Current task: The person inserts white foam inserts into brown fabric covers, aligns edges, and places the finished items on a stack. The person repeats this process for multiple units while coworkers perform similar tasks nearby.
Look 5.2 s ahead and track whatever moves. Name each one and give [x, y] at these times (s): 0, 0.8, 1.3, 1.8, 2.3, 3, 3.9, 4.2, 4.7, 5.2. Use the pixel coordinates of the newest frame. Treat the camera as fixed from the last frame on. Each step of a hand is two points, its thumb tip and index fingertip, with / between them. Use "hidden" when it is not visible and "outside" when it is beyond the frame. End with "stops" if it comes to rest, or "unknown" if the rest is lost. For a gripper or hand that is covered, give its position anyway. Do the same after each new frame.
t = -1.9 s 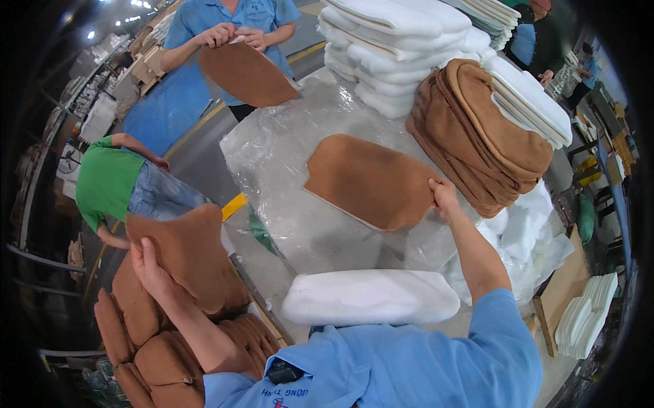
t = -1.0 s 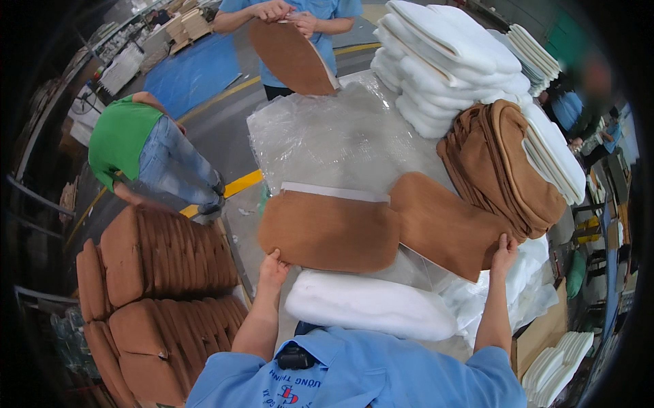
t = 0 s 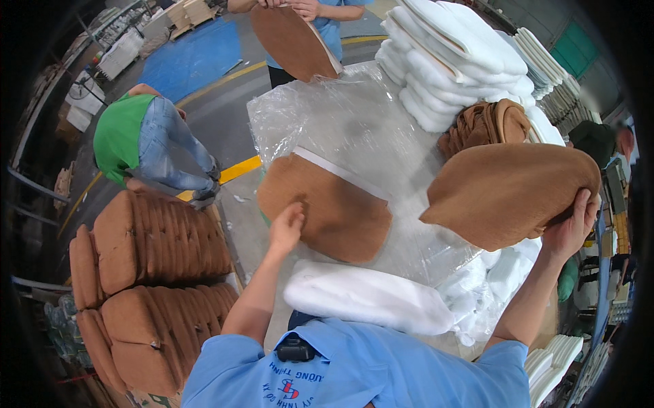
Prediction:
brown fabric cover: [508, 192] [448, 219] [392, 128] [380, 131] [372, 133] [369, 135] [191, 243] stops
brown fabric cover: [325, 207] [327, 206] [323, 222] [323, 222] [323, 222] [323, 222] [324, 209] [318, 212] [363, 209] [364, 210]
left hand: [304, 217]/[303, 205] [319, 245]/[323, 233] [347, 215]/[333, 176] [290, 154]/[294, 131] [295, 168]/[298, 151] [317, 172]/[321, 166] [304, 209]/[306, 207] [310, 232]/[309, 226] [312, 239]/[313, 234] [315, 235]/[317, 234]
right hand: [586, 193]/[586, 179] [492, 215]/[490, 206] [456, 65]/[451, 68] [468, 76]/[461, 69] [447, 76]/[443, 75] [436, 68]/[431, 67] [398, 190]/[404, 194] [374, 224]/[382, 226] [430, 201]/[439, 193] [422, 219]/[431, 201]

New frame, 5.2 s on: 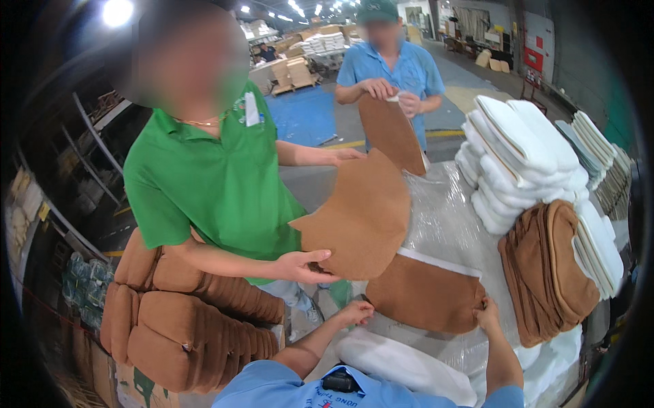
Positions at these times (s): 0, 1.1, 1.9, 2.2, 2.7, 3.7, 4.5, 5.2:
brown fabric cover: [425, 294] [423, 296] [422, 296] [431, 300] [457, 317] [460, 324] [472, 324] [485, 326]
left hand: [378, 308]/[379, 308] [360, 366]/[382, 352] [366, 367]/[389, 349] [360, 370]/[384, 354] [366, 368]/[386, 353] [374, 365]/[392, 354] [425, 308]/[434, 301] [445, 356]/[468, 329]
right hand: [471, 311]/[483, 296] [474, 311]/[478, 312] [465, 313]/[467, 315] [474, 319]/[475, 320] [460, 346]/[464, 335] [432, 345]/[432, 339] [520, 304]/[517, 297] [505, 309]/[505, 310]

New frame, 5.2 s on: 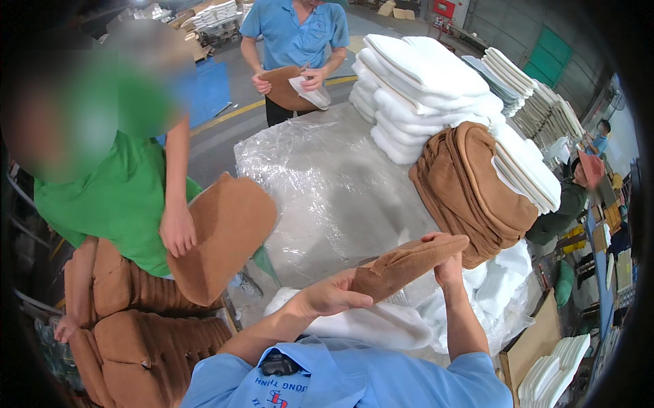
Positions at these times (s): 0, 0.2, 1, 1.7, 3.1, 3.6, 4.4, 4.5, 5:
brown fabric cover: [406, 265] [409, 265] [400, 257] [401, 267] [351, 268] [351, 263] [351, 261] [353, 263] [358, 264]
left hand: [369, 304]/[390, 269] [374, 303]/[398, 271] [387, 258]/[409, 246] [387, 282]/[407, 271] [317, 323]/[332, 302] [325, 316]/[331, 302] [318, 310]/[328, 301] [319, 310]/[329, 301] [329, 310]/[334, 303]
right hand: [431, 241]/[431, 241] [431, 238]/[429, 237] [439, 221]/[436, 216] [435, 222]/[433, 219] [350, 286]/[351, 275] [345, 283]/[344, 277] [347, 280]/[346, 275] stops

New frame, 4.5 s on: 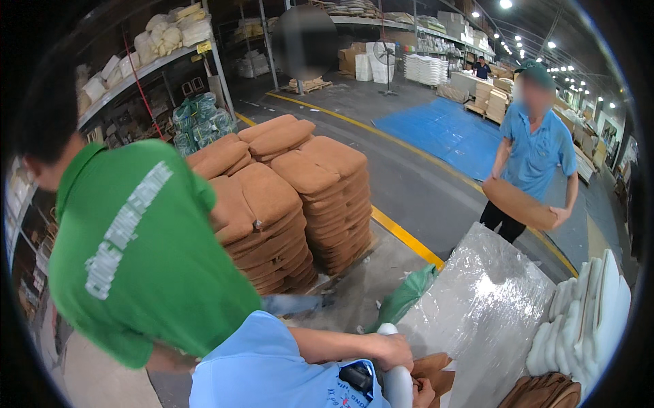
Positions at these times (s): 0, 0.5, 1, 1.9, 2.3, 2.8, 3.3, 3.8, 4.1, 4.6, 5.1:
brown fabric cover: [432, 377] [432, 381] [429, 393] hidden hidden outside [494, 363] [466, 354] [467, 362] outside outside
left hand: [387, 370]/[397, 374] [388, 377]/[396, 379] [375, 365]/[393, 373] [384, 362]/[406, 362] [391, 362]/[412, 363] [423, 354]/[440, 351] [468, 312]/[478, 309] [447, 308]/[464, 326] [467, 331]/[487, 340] [424, 357]/[430, 393] [421, 361]/[421, 378]
right hand: [413, 381]/[417, 378] [414, 383]/[419, 379] [428, 384]/[431, 378] unknown

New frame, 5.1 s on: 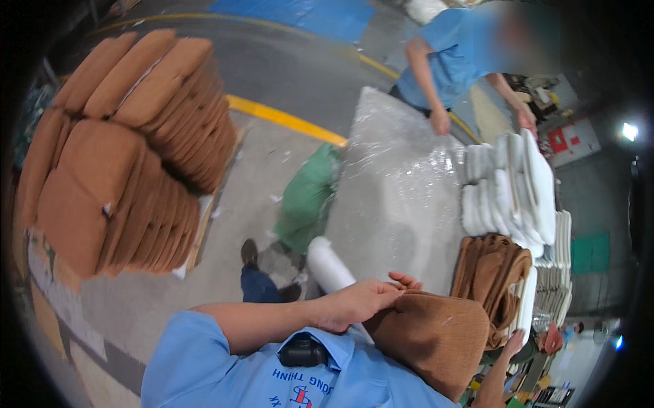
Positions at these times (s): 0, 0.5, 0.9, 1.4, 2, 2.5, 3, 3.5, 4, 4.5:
brown fabric cover: [429, 337] [424, 335] [419, 329] [370, 289] [362, 290] [361, 298] [388, 284] [355, 281] [384, 324] [384, 346]
left hand: [407, 294]/[413, 308] [385, 288]/[384, 302] [361, 306]/[373, 311] [307, 254]/[317, 260] [317, 263]/[322, 238] [303, 255]/[316, 244] [314, 249]/[324, 248] [312, 232]/[320, 232] [389, 232]/[399, 233] [370, 345]/[365, 344]
right hand: [407, 286]/[392, 278] [393, 308]/[385, 307] [383, 282]/[374, 294] [324, 250]/[322, 251] [358, 241]/[352, 243] [411, 364]/[421, 354] [445, 334]/[445, 334] [396, 369]/[407, 359] [362, 368]/[373, 366] [393, 360]/[376, 356]

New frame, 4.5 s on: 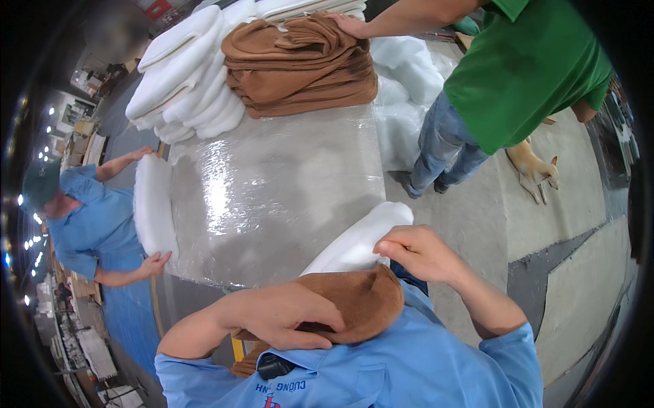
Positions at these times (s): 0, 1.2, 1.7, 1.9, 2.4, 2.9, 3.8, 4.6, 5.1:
brown fabric cover: [342, 304] [315, 308] [339, 308] [347, 306] [336, 307] [334, 308] [327, 291] [315, 277] [322, 271]
left hand: [330, 346]/[338, 335] [356, 366]/[379, 338] [379, 260]/[381, 259] [395, 256]/[382, 260] [375, 268]/[366, 285] [373, 289]/[367, 290] [399, 262]/[381, 265] [371, 262]/[359, 268] [372, 255]/[372, 242]
right hand: [380, 244]/[383, 251] [388, 243]/[377, 234] [402, 296]/[394, 294] [409, 298]/[403, 297] [400, 301]/[398, 303] [399, 270]/[385, 263] [389, 265]/[387, 261] [384, 268]/[381, 265] [380, 266]/[378, 261]

